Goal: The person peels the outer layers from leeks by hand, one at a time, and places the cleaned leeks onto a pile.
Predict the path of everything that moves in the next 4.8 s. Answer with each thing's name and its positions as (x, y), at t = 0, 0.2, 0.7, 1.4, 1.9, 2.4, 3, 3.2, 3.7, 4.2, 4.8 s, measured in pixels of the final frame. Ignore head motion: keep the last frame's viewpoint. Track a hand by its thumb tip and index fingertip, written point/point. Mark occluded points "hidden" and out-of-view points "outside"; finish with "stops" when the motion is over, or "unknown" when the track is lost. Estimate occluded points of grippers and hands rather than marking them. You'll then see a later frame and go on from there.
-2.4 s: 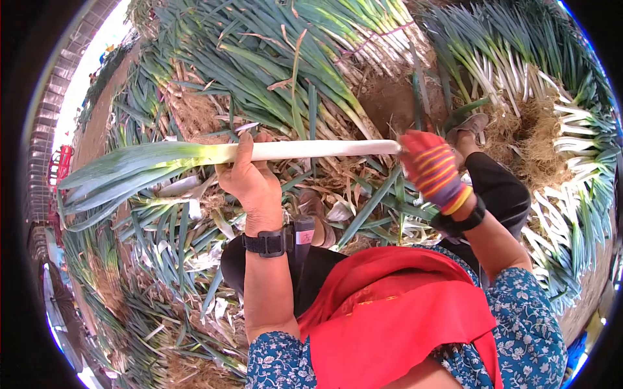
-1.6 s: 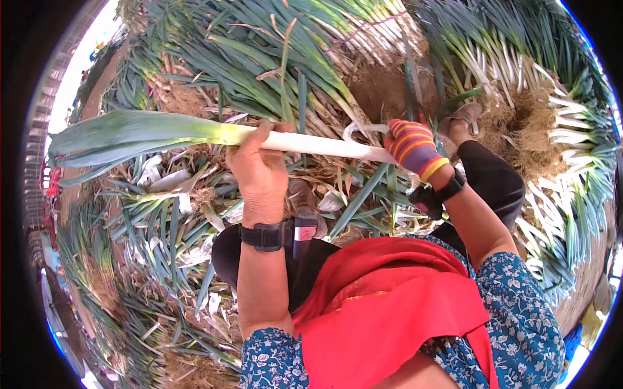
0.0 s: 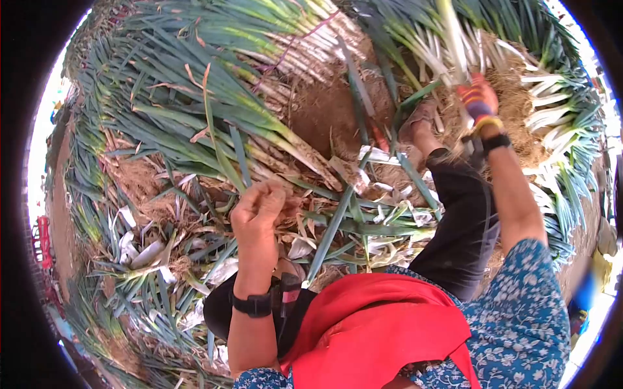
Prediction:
leek with long white stalk: (448, 15) (438, 35) hidden hidden hidden hidden hidden hidden hidden hidden hidden
leek with long pointed green leaves: (273, 131) (273, 131) (239, 124) (179, 179) (164, 238) (163, 228) (177, 245) (185, 251) (187, 265) (194, 257) (189, 256)
left hand: (282, 193)/(286, 187) (269, 199)/(273, 194) (255, 198)/(257, 192) (227, 229)/(229, 219) (179, 286)/(163, 259) (266, 272)/(269, 263) (196, 272)/(195, 255) (204, 282)/(199, 259) (197, 279)/(189, 261) (217, 282)/(204, 271) (192, 280)/(178, 262)
right hand: (462, 94)/(469, 86) (386, 101)/(387, 92) (304, 200)/(309, 179) (301, 279)/(308, 275) (327, 288)/(326, 272) (309, 303)/(304, 284) (280, 294)/(267, 251) (230, 293)/(223, 259) (254, 307)/(246, 283) (261, 282)/(257, 258) (298, 239)/(297, 210)

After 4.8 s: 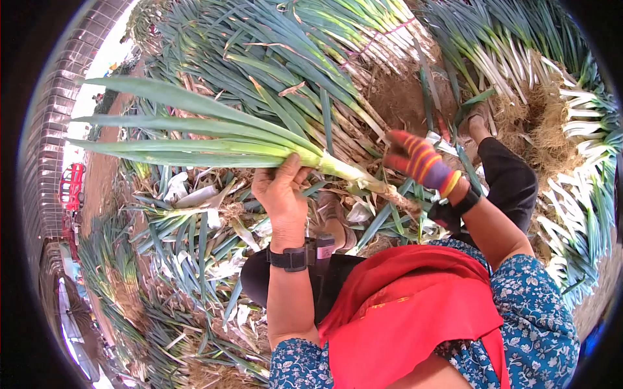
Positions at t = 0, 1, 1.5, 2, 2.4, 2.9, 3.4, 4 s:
leek with long pointed green leaves: (287, 151) (306, 152) (288, 159) (290, 161) (257, 156) (281, 157) (246, 158) (290, 158)
left hand: (296, 155)/(284, 142) (320, 152)/(317, 145) (300, 153)/(290, 144) (301, 156)/(287, 144) (250, 155)/(242, 150) (280, 152)/(269, 143) (235, 161)/(231, 154) (289, 149)/(296, 148)
right hand: (389, 158)/(391, 136) (356, 225)/(359, 213) (358, 191)/(347, 167) (357, 219)/(354, 214) (420, 204)/(413, 182) (362, 188)/(358, 178) (453, 219)/(456, 210) (333, 186)/(325, 172)

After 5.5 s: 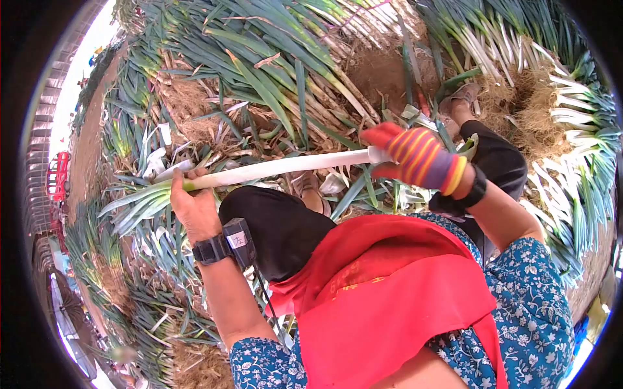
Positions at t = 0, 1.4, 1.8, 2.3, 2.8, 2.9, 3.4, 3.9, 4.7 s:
leek with long pointed green leaves: (209, 181) (252, 152) (252, 150) (211, 74) (234, 87) (234, 90) (245, 124) (295, 155) (232, 172)
left hand: (180, 169)/(182, 173) (247, 143)/(253, 129) (243, 130)/(248, 125) (368, 133)/(370, 139) (349, 142)/(349, 147) (357, 148)/(357, 153) (293, 141)/(296, 130) (307, 158)/(315, 142) (228, 173)/(228, 162)
right hand: (382, 160)/(373, 135) (353, 175)/(348, 154) (387, 205)/(379, 177) (371, 210)/(366, 200) (385, 190)/(384, 167) (383, 191)/(383, 168) (395, 177)/(401, 151) (353, 185)/(349, 148) (439, 140)/(441, 117)

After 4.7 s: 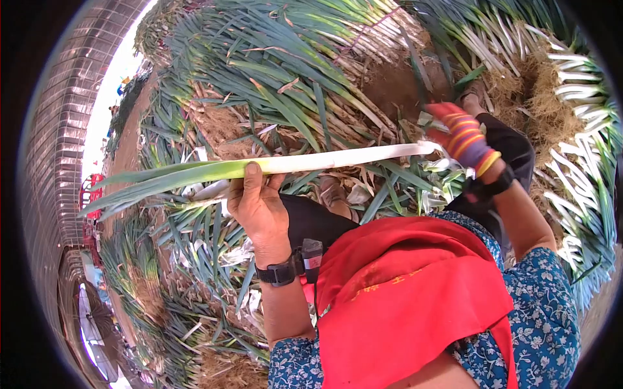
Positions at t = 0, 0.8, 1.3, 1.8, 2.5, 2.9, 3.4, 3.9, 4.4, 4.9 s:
leek with long pointed green leaves: (253, 167) (289, 167) (309, 175) (246, 188) (252, 181) (269, 179) (260, 189) (263, 196) (248, 201) (287, 168)
left hand: (249, 167)/(250, 161) (281, 161)/(285, 161) (302, 169)/(300, 168) (218, 200)/(215, 186) (242, 197)/(223, 165) (275, 175)/(275, 167) (280, 185)/(285, 174) (294, 197)/(298, 178) (249, 208)/(246, 186) (312, 157)/(308, 150)
right hand: (436, 134)/(434, 112) (386, 183)/(388, 180) (448, 180)/(442, 167) (421, 129)/(410, 104) (421, 140)/(412, 107) (402, 151)/(403, 129) (382, 184)/(379, 160) (386, 183)/(380, 176) (419, 132)/(422, 124) (355, 167)/(343, 134)

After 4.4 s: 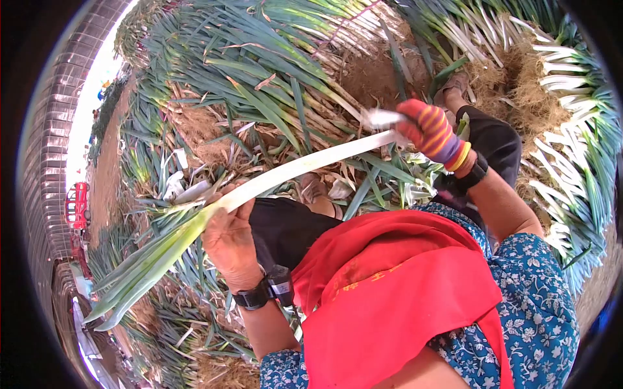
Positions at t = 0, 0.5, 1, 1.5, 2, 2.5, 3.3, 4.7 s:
leek with long pointed green leaves: (226, 204) (259, 177) outside (429, 25) stops
leek with broad, bent green leaves: (319, 80) (319, 80) (319, 80) (319, 80) (300, 77) (272, 85) (259, 111) (281, 117)
left hand: (226, 212)/(222, 190) (289, 155)/(285, 148) (334, 50)/(333, 50) (316, 81)/(320, 85) (302, 90)/(305, 91) (283, 91)/(281, 85) (252, 111)/(246, 103) (286, 109)/(283, 106)
right hand: (400, 124)/(403, 116) (335, 163)/(321, 129) (442, 74)/(449, 66) (363, 93)/(368, 83) (340, 122)/(336, 123) (334, 140)/(330, 140) (402, 144)/(398, 135) (325, 123)/(322, 101)

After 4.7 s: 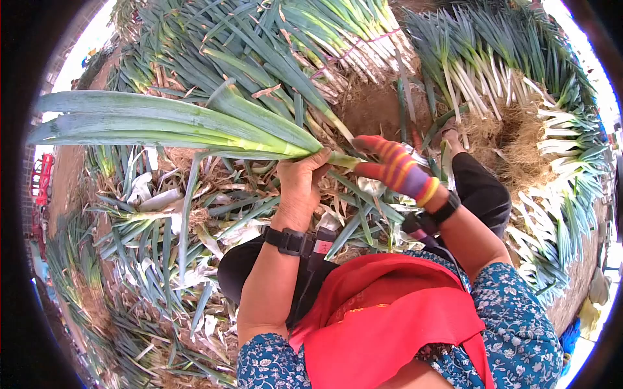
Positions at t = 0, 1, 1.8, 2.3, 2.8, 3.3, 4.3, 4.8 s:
leek with broad, bent green leaves: (297, 146) (301, 143) (243, 163) (249, 167) (248, 174) (246, 175) (231, 182) (216, 185)
left hand: (324, 149)/(317, 142) (314, 149)/(323, 144) (229, 148)/(230, 146) (240, 146)/(252, 155) (235, 150)/(250, 161) (226, 148)/(244, 165) (220, 159)/(232, 174) (206, 163)/(211, 171)
right hand: (359, 172)/(359, 144) (348, 185)/(342, 175) (393, 194)/(396, 164) (351, 207)/(348, 206) (362, 179)/(361, 172) (346, 202)/(348, 192) (403, 204)/(405, 204) (402, 206)/(403, 181)

